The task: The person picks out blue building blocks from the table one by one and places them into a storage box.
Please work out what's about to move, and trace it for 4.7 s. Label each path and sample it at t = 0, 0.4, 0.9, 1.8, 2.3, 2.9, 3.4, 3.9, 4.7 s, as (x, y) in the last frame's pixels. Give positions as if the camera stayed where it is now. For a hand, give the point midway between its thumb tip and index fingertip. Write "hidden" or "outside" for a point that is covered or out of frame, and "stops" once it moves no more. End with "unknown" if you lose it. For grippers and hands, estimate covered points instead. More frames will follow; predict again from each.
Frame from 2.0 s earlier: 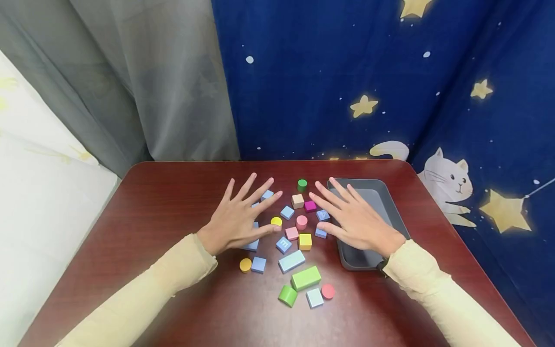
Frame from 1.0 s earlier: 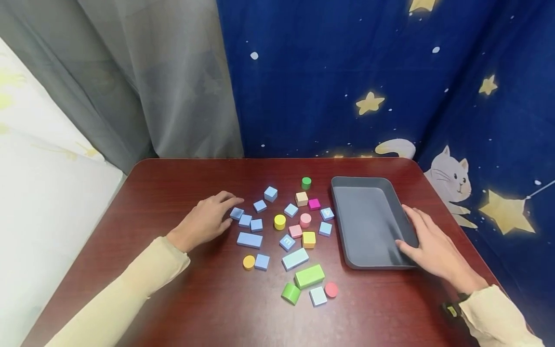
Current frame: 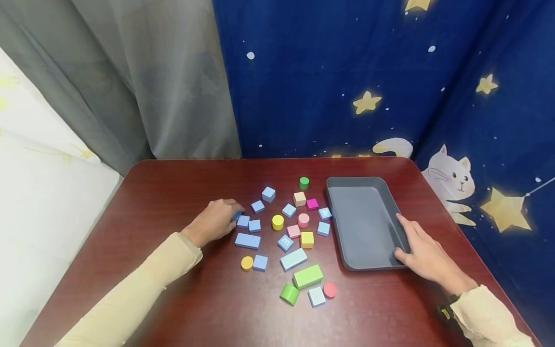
light blue square block: (236, 216) (244, 209) (284, 206) hidden hidden (359, 249) stops
left hand: (235, 216) (243, 208) (284, 208) (356, 236) (361, 251) (361, 241) (320, 218) (265, 215) (246, 223)

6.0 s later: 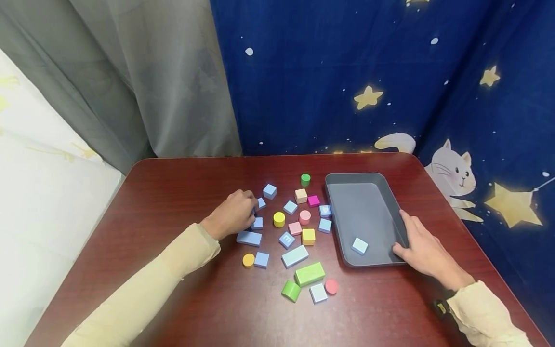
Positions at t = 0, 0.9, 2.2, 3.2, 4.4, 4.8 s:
left hand: (250, 213) (300, 206) (352, 230) (348, 234) (300, 198) (280, 192)

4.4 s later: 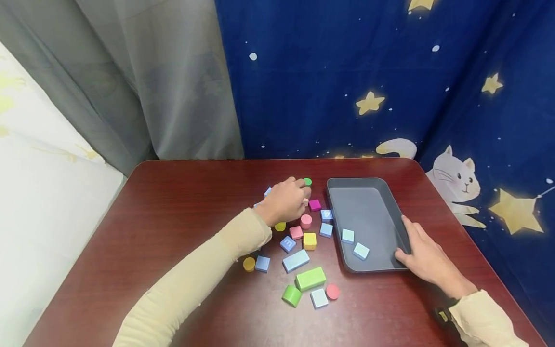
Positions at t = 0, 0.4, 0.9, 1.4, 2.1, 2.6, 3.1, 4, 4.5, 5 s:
left hand: (301, 201) (281, 195) (274, 198) (271, 198) (278, 196) (291, 196) (310, 199) (348, 216) (348, 223) (345, 225)

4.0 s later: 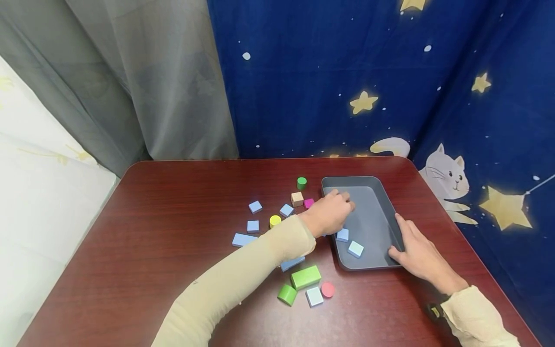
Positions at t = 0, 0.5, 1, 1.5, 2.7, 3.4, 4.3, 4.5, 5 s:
left hand: (343, 214) (343, 222) (340, 223) (340, 224) (317, 203) (277, 198) (255, 207) stops

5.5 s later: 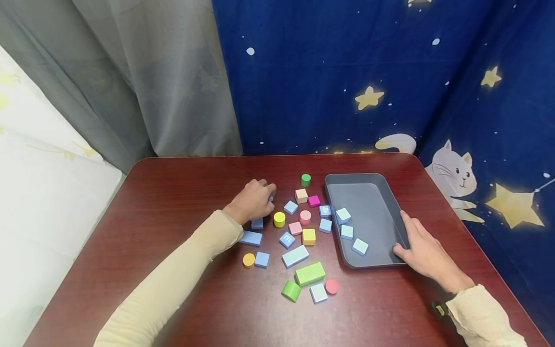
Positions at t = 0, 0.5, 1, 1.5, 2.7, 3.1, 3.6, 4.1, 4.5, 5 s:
light blue square block: (271, 199) (294, 199) hidden hidden hidden (363, 233) stops
left hand: (266, 199) (292, 199) (317, 205) (345, 220) (362, 238) (354, 230) (335, 211) (305, 208) (296, 213) (295, 212)

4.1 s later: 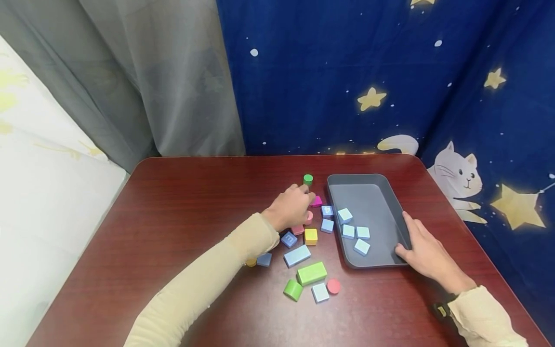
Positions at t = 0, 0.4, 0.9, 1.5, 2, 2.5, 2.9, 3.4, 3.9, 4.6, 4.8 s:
left hand: (307, 207) (297, 212) (296, 212) (296, 208) (300, 207) (313, 206) (329, 208) (345, 223) (353, 243) stops

